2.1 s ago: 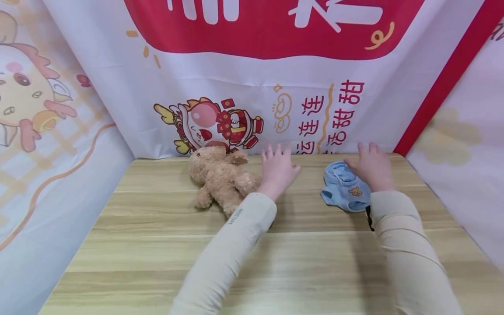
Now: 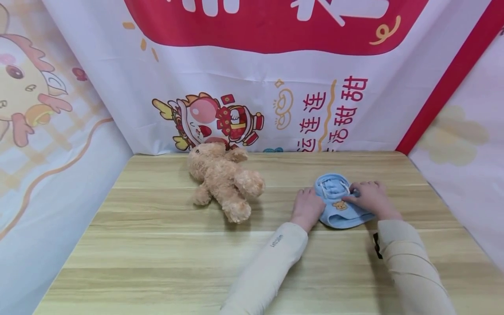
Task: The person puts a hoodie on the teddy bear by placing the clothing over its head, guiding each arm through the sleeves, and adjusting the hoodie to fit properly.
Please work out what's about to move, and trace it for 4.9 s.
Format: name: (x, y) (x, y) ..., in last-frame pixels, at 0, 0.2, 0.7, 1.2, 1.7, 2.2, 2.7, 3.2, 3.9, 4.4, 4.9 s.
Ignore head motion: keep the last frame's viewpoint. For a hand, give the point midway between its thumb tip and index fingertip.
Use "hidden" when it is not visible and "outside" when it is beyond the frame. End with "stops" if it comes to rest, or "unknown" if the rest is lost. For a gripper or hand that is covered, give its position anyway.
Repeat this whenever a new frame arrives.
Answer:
tan plush teddy bear: (222, 179) (222, 179) (222, 179) (222, 179) (222, 179) (222, 179) (222, 179) (222, 179) (222, 179) (228, 196) (236, 191)
small light blue hoodie: (337, 200) (331, 202) (324, 202) (322, 192) (311, 151) (264, 134) (227, 149) (214, 155) (211, 170) (219, 170) (229, 168)
left hand: (315, 205) (307, 203) (301, 202) (302, 188) (293, 156) (243, 137) (209, 151) (194, 160) (191, 172) (207, 173) (215, 171)
right hand: (341, 195) (335, 196) (330, 197) (328, 181) (320, 144) (279, 124) (246, 139) (228, 143) (223, 160) (229, 166) (238, 168)

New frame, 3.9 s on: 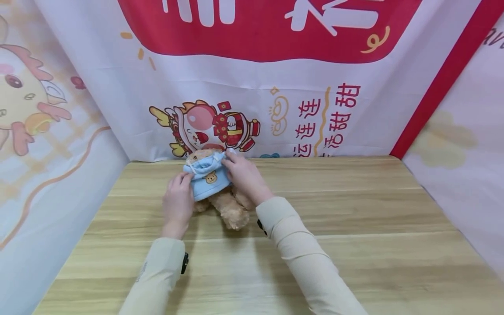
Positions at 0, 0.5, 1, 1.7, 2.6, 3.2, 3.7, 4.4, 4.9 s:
tan plush teddy bear: (223, 199) (226, 201) (233, 197) (252, 195) (266, 199) (268, 199) (269, 186) stops
small light blue hoodie: (208, 176) (216, 175) (226, 174) (249, 173) (266, 177) (269, 178) (271, 176) (273, 155) (272, 140)
left hand: (188, 178) (204, 179) (212, 177) (232, 175) (250, 177) (254, 176) (257, 182) (252, 151) (254, 139)
right hand: (220, 165) (226, 171) (235, 173) (255, 175) (274, 179) (278, 184) (286, 180) (286, 144) (285, 137)

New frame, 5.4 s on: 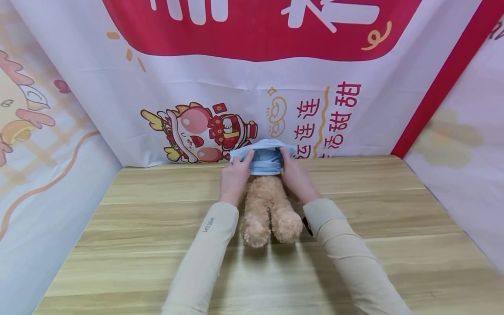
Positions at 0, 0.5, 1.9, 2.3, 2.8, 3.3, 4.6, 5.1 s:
tan plush teddy bear: (266, 192) (265, 189) (259, 206) (256, 208) stops
small light blue hoodie: (265, 157) (265, 137) (262, 154) (258, 160) (258, 159) (258, 161) (258, 166) (257, 167)
left hand: (247, 157) (248, 143) (246, 156) (242, 161) (241, 161) (239, 162) (244, 174) (248, 181)
right hand: (278, 157) (281, 139) (276, 151) (272, 161) (270, 160) (270, 163) (272, 176) (270, 185)

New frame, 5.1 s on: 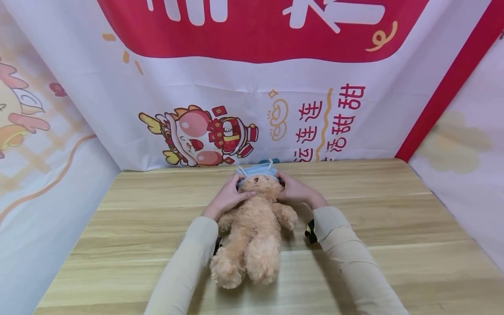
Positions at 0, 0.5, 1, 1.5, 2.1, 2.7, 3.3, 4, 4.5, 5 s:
tan plush teddy bear: (257, 216) (259, 212) (261, 210) (260, 211) (261, 211) (263, 212) (264, 212) (263, 211) (269, 209) (268, 209)
right hand: (271, 190) (274, 187) (273, 186) (272, 184) (277, 188) (265, 171) (264, 170) (265, 179) (266, 175) (282, 179)

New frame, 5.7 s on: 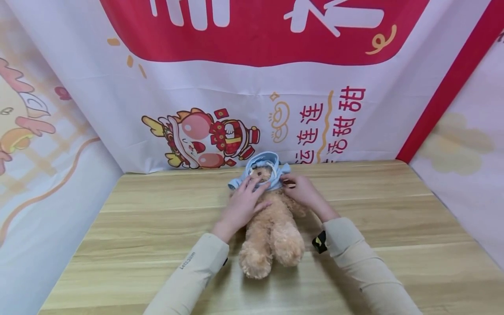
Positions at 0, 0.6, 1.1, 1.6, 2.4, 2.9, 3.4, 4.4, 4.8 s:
tan plush teddy bear: (272, 211) (273, 209) (273, 208) (273, 209) (271, 210) (273, 209) (273, 209) (294, 203) (297, 202)
small light blue hoodie: (270, 178) (268, 178) (267, 181) (269, 181) (268, 179) (266, 181) (267, 180) (276, 166) (279, 163)
left hand: (267, 192) (270, 197) (269, 194) (268, 193) (267, 196) (269, 202) (269, 207) (278, 198) (267, 195)
right hand: (278, 183) (275, 188) (274, 192) (274, 195) (281, 202) (282, 203) (284, 200) (298, 178) (296, 176)

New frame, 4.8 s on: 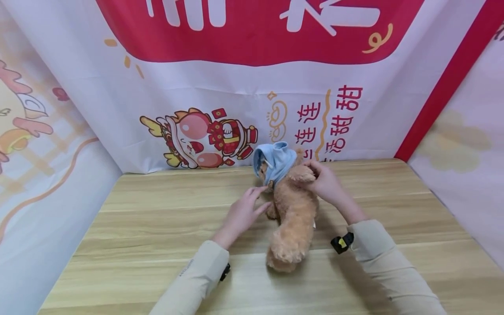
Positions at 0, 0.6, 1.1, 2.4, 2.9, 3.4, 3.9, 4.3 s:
tan plush teddy bear: (295, 201) (285, 201) (275, 202) (270, 199) (267, 199) (269, 201) (272, 204) (273, 207)
small light blue hoodie: (276, 162) (264, 162) (252, 160) (241, 173) (241, 174) stops
left hand: (265, 194) (251, 172) (261, 178) (247, 189) (246, 182) (262, 182) (265, 191) (265, 201)
right hand: (294, 175) (286, 182) (279, 188) (276, 193) (271, 191) (274, 188) (275, 188) (274, 174)

